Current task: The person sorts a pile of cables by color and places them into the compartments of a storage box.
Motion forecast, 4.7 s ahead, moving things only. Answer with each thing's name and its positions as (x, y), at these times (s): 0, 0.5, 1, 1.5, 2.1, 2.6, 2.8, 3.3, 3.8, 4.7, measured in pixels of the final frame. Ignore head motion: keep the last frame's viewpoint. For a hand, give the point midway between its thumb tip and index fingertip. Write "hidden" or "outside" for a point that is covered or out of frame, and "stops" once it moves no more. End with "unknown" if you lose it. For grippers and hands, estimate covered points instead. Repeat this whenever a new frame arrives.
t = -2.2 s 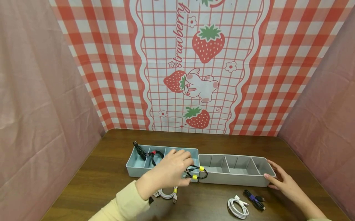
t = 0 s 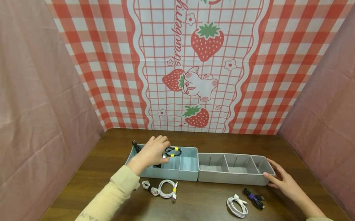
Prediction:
black cable with yellow ties: (173, 152) (170, 154) (167, 157) (166, 158) (174, 166) stops
left hand: (173, 153) (171, 155) (170, 155) (170, 155) (171, 153) (173, 153) (175, 153) (186, 160) (203, 172) (225, 183)

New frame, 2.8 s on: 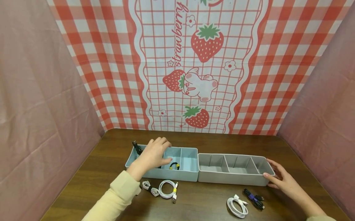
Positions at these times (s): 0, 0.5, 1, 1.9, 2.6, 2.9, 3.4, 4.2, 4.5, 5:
left hand: (175, 153) (187, 159) (203, 172) (225, 183) (242, 191) (246, 194) (251, 195) (255, 198) (252, 199) (248, 200)

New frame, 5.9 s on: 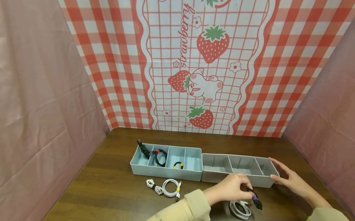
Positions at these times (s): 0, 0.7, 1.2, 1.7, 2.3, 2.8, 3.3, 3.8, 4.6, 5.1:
black cable with purple tie: (254, 198) (252, 187) (247, 178) (241, 170) (236, 164) (228, 159) (221, 156) (208, 151) (197, 149) (194, 152)
left hand: (254, 193) (251, 182) (245, 173) (239, 166) (233, 160) (227, 156) (219, 152) (207, 149) (197, 147) (195, 149)

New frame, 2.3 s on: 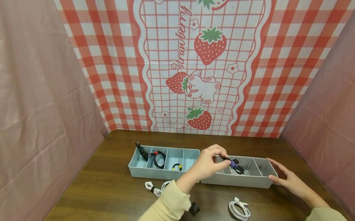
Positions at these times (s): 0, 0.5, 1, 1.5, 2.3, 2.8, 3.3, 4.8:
black cable with purple tie: (234, 165) (227, 160) (219, 157) (206, 153) (195, 151) (192, 153) (191, 158) (190, 165)
left hand: (231, 161) (225, 157) (217, 153) (206, 150) (195, 148) (194, 151) (192, 155) (189, 153)

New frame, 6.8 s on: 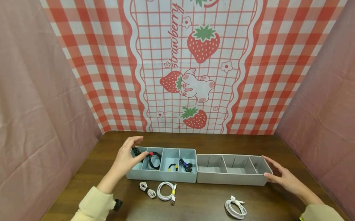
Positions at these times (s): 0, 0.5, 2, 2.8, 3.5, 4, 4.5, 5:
left hand: (150, 145) (137, 148) (135, 158) stops
right hand: (266, 164) (266, 164) (266, 164) (267, 164) (269, 164) (266, 166) (255, 174) (244, 185)

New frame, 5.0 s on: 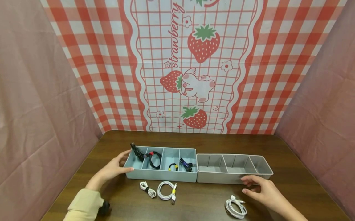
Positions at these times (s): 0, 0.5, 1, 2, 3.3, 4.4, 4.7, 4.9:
coiled white cable: (236, 207) (236, 207) (235, 207) (235, 205) (235, 188) (231, 166) (227, 161) (225, 160)
right hand: (244, 184) (240, 192) (237, 198) (238, 197) (240, 182) (237, 161) (234, 157) (231, 155)

